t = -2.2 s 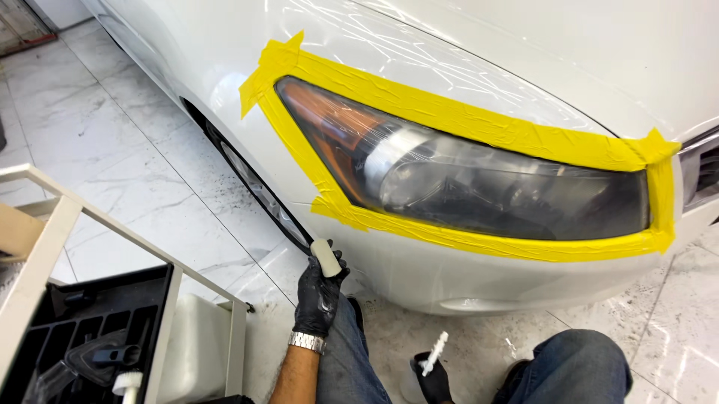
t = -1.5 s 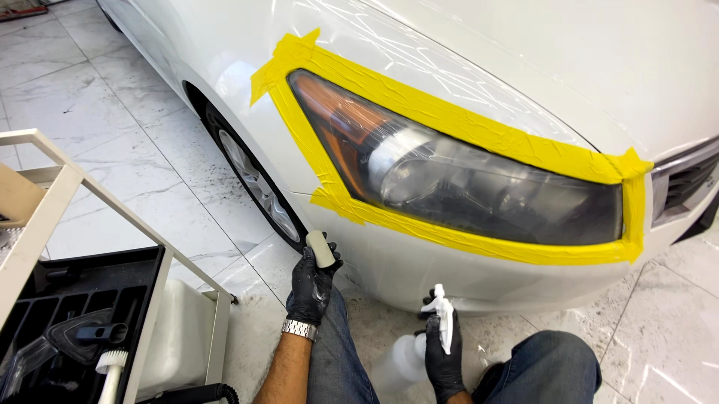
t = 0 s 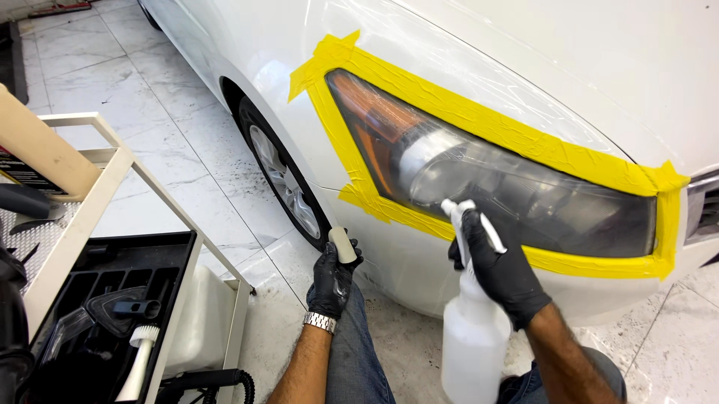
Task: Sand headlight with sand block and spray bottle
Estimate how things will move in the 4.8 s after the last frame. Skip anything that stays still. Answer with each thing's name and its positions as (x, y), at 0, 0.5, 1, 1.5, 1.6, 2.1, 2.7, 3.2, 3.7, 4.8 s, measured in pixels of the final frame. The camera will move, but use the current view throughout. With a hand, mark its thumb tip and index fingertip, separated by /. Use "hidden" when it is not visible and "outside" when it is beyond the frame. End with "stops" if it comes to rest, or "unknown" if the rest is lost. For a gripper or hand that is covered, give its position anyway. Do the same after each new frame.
green sanding block wrapped in sandpaper: (343, 245) (340, 244) (355, 242) (344, 244) (344, 244) (321, 155) (382, 104) (412, 139) (383, 114) (348, 85)
white spray bottle: (474, 320) (498, 336) (548, 387) (486, 347) (466, 342) (457, 335) (443, 335) (432, 333) (424, 334) (415, 335)
left hand: (330, 243)/(341, 235) (330, 245)/(340, 233) (343, 242)/(352, 231) (335, 244)/(339, 232) (334, 244)/(337, 237) (321, 163)/(311, 136) (372, 106)/(389, 85) (404, 134)/(409, 117) (387, 134)/(393, 124) (349, 83)/(355, 69)
right hand: (468, 209)/(447, 234) (557, 253)/(508, 260) (635, 308)/(582, 297) (495, 262)/(495, 224) (463, 248)/(452, 226) (473, 270)/(458, 233) (432, 321)/(430, 291) (421, 324)/(422, 291) (426, 334)/(410, 299) (412, 318)/(403, 302)

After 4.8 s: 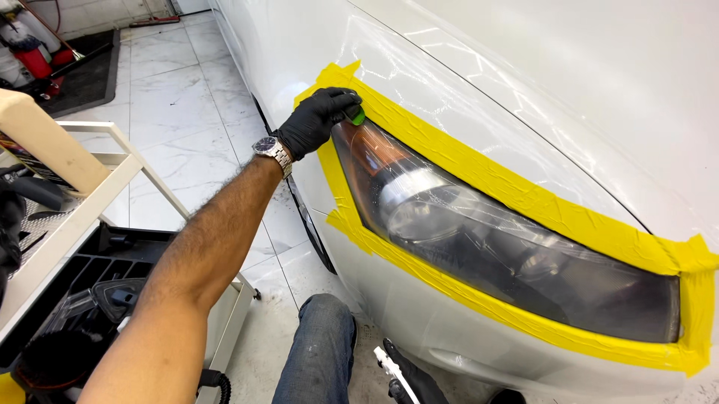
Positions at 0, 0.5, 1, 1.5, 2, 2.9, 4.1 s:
green sanding block wrapped in sandpaper: (352, 113) (365, 125) (397, 148) (408, 156) (355, 117) (406, 200) (336, 109)
left hand: (352, 112)/(360, 98) (367, 126)/(382, 117) (404, 157)/(415, 140) (406, 163)/(419, 152) (357, 127)/(375, 112) (395, 181)/(403, 176) (340, 116)/(338, 101)
right hand: (394, 361)/(391, 340) (396, 382)/(390, 340) (396, 376)/(393, 336) (399, 378)/(394, 340) (396, 382)/(392, 342) (392, 377)/(389, 340) (395, 375)/(389, 338)

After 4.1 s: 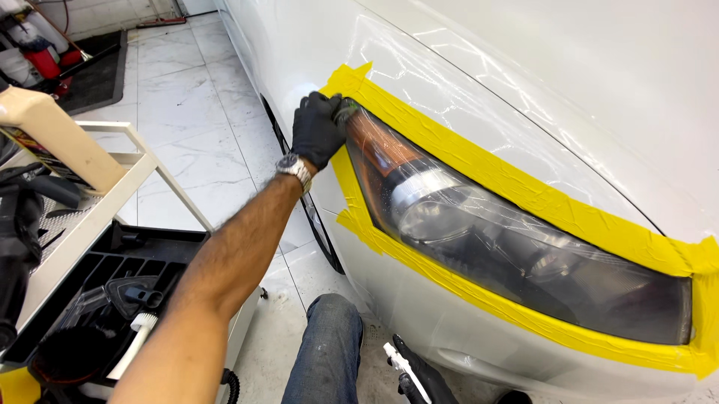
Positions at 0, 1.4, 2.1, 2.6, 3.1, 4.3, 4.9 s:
green sanding block wrapped in sandpaper: (346, 111) (365, 125) (403, 153) (403, 151) (391, 143) (408, 180) (365, 119)
white spray bottle: (404, 375) (405, 385) (410, 396) (413, 398) (415, 397) (409, 383) (409, 382)
left hand: (350, 118)/(349, 104) (367, 113)/(360, 116) (406, 145)/(408, 138) (420, 154)/(415, 154) (409, 149)/(401, 140) (395, 174)/(400, 157) (369, 133)/(380, 130)

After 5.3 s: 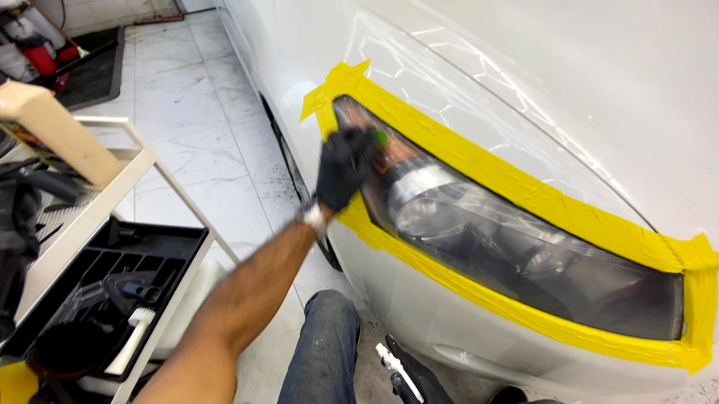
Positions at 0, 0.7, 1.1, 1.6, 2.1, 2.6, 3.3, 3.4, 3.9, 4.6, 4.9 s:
green sanding block wrapped in sandpaper: (376, 139) (381, 158) (365, 141) (386, 185) (387, 198) (388, 223) (360, 151) (355, 142) (349, 128) (352, 151) (343, 111)
white spray bottle: (398, 376) (399, 376) (407, 383) (397, 384) (399, 386) (397, 388) (399, 392) (400, 394) (399, 392) (400, 381) (400, 384)
left hand: (369, 146)/(375, 125) (367, 160)/(360, 151) (370, 152)/(368, 140) (378, 192)/(373, 181) (380, 201)/(376, 194) (386, 223)/(377, 209) (362, 161)/(348, 151) (362, 154)/(346, 141) (354, 134)/(333, 128) (359, 152)/(346, 150) (348, 111)/(341, 115)
right hand: (393, 366)/(386, 344) (390, 348)/(383, 357) (402, 382)/(398, 344) (395, 380)/(390, 343) (395, 382)/(389, 346) (394, 382)/(388, 346) (394, 385)/(388, 346) (395, 384)/(387, 349) (394, 387)/(386, 350) (395, 379)/(387, 344) (395, 377)/(399, 340)

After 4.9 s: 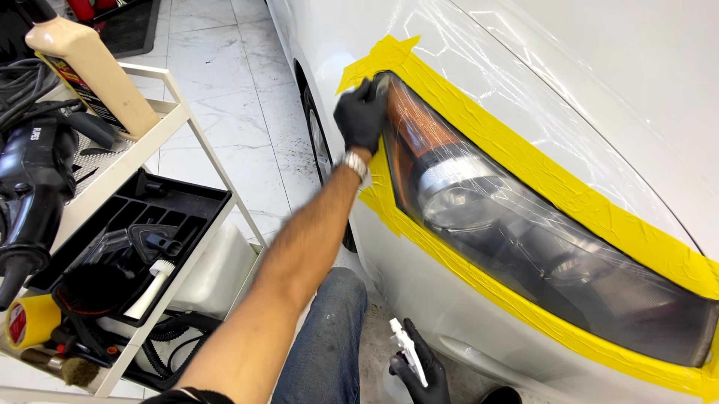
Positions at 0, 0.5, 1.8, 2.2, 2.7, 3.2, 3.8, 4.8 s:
green sanding block wrapped in sandpaper: (381, 85) (384, 114) (403, 140) (385, 98) (402, 110) (405, 129) (397, 95) (380, 89)
white spray bottle: (402, 365) (397, 365) (397, 379) stops
left hand: (386, 85)/(377, 89) (386, 123)/(375, 114) (408, 154)/(395, 140) (397, 105)/(383, 93) (407, 117)/(397, 102) (407, 138)/(397, 127) (401, 102)/(398, 87) (392, 95)/(382, 83)
right hand: (398, 357)/(406, 323) (394, 373)/(403, 329) (387, 357)/(398, 349) (387, 358)/(391, 362) (385, 356)/(390, 354) (386, 357)/(398, 348) stops

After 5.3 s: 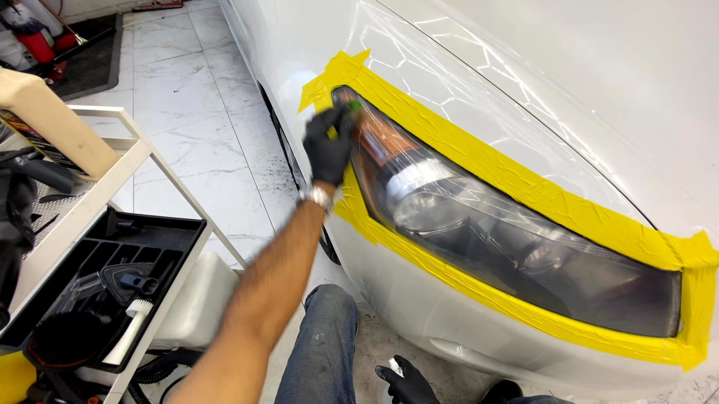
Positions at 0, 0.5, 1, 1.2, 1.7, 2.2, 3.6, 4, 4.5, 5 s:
green sanding block wrapped in sandpaper: (349, 114) (374, 130) (371, 177) (350, 127) (341, 89) (374, 210) (366, 184) (387, 183) (371, 151) (373, 170)
white spray bottle: (392, 382) (395, 388) (395, 392) (395, 392) (394, 393) (399, 392) (393, 397) (394, 398) outside outside
left hand: (357, 119)/(351, 105) (378, 141)/(366, 120) (374, 185)/(358, 176) (356, 135)/(338, 129) (348, 86)/(334, 82) (384, 217)/(363, 208) (379, 199)/(356, 188) (382, 189)/(367, 177) (379, 169)/(366, 160) (363, 173)/(350, 167)
right hand: (376, 367)/(392, 355) (378, 372)/(396, 362) (380, 375)/(394, 363) (381, 374)/(395, 361) (380, 374)/(394, 361) (383, 375)/(393, 362) (378, 381)/(393, 365) (379, 382)/(396, 371) (375, 401)/(400, 383) outside/(393, 373)

